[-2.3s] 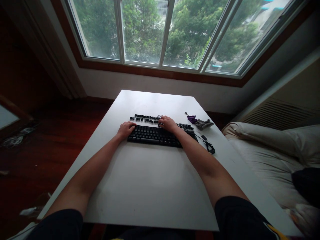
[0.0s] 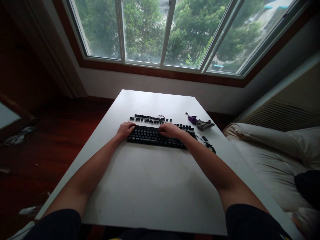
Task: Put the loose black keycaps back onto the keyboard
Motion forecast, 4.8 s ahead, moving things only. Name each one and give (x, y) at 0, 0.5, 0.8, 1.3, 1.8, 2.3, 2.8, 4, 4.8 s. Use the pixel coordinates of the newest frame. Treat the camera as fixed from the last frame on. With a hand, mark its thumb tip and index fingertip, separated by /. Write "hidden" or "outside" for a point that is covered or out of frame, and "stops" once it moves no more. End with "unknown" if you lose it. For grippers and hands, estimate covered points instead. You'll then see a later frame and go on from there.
black keycap: hidden hidden hidden hidden hidden hidden (166, 124) (167, 128) (165, 131)
left hand: (134, 127)/(137, 126) (134, 127)/(137, 126) (135, 126)/(137, 125) (135, 125)/(137, 125) (135, 126)/(137, 125) (146, 132)/(149, 129) (155, 147)/(160, 136) (158, 144)/(163, 133) (163, 140)/(165, 132)
right hand: (161, 133)/(160, 132) (162, 134)/(161, 134) (162, 134)/(161, 134) (158, 138)/(159, 130) (157, 140)/(158, 131) (159, 137)/(158, 132) (167, 125)/(166, 123) (169, 131)/(166, 128) (166, 133)/(164, 132)

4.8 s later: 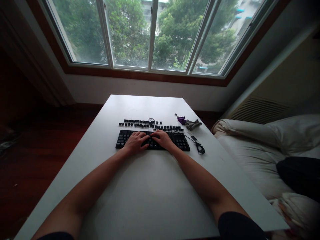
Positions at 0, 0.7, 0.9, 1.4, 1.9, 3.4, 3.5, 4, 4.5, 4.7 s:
black keycap: hidden hidden hidden hidden (163, 128) (158, 130) (158, 130) (160, 131) (156, 135) (156, 135)
left hand: (148, 145)/(151, 137) (148, 145)/(150, 137) (149, 144)/(151, 137) (152, 146)/(154, 136) (154, 152)/(156, 139) (153, 150)/(157, 139) (153, 150)/(157, 139) (152, 150)/(156, 139) stops
right hand: (153, 138)/(150, 136) (153, 138)/(151, 136) (154, 138)/(152, 137) (160, 133)/(156, 133) (165, 129)/(162, 129) (158, 133)/(156, 130) (159, 132)/(157, 129) (162, 132)/(159, 130) (158, 137)/(156, 135) (158, 138)/(156, 136)

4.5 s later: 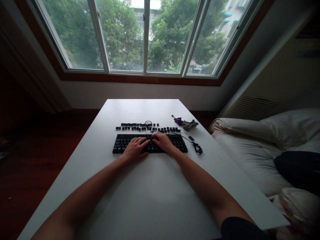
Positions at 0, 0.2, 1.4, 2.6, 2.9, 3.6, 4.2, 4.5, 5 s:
black keycap: hidden hidden hidden (160, 130) (158, 129) (154, 134) (157, 135) (155, 137) (154, 138)
left hand: (148, 153)/(151, 141) (147, 153)/(150, 141) (143, 152)/(144, 138) unknown
right hand: (154, 140)/(152, 138) (154, 140)/(152, 139) (147, 143)/(149, 130) (159, 131)/(160, 130) (157, 131)/(159, 131) (155, 136)/(154, 133) (158, 137)/(156, 135) (156, 140)/(155, 138) (155, 140)/(154, 140)

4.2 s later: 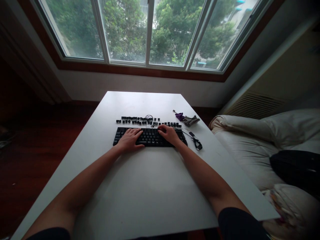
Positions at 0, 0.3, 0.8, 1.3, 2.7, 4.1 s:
right hand: (159, 131)/(158, 129) (158, 134)/(156, 133) (156, 134)/(155, 134) (157, 134)/(156, 134) (147, 143)/(150, 131) (160, 129)/(161, 129)

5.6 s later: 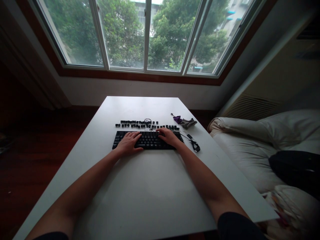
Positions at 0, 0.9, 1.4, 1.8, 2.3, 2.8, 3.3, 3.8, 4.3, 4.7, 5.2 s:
black keycap: hidden hidden hidden hidden hidden (168, 127) (167, 129) (165, 128) (164, 128) (164, 129) (163, 132)
right hand: (160, 136)/(156, 132) (160, 138)/(156, 137) (160, 132)/(159, 133) (156, 134)/(160, 132) (156, 135)/(159, 132) (170, 126)/(169, 127) (168, 131)/(166, 132) (165, 132)/(163, 132) (164, 132)/(163, 132) (164, 132)/(162, 132) (166, 134)/(162, 131)

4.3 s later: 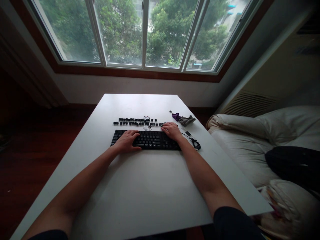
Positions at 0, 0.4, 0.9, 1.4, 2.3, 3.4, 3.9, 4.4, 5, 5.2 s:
black keycap: (162, 125) (162, 126) (162, 129) (160, 133) (160, 132) (160, 132) (160, 133) (161, 133) hidden hidden
right hand: (162, 129)/(161, 129) (162, 129)/(161, 129) (164, 131)/(160, 128) (162, 135)/(159, 134) (162, 135)/(160, 134) (163, 135)/(161, 134) (162, 136)/(161, 134) (163, 135)/(160, 135) (169, 126)/(167, 127) (170, 126)/(169, 126)

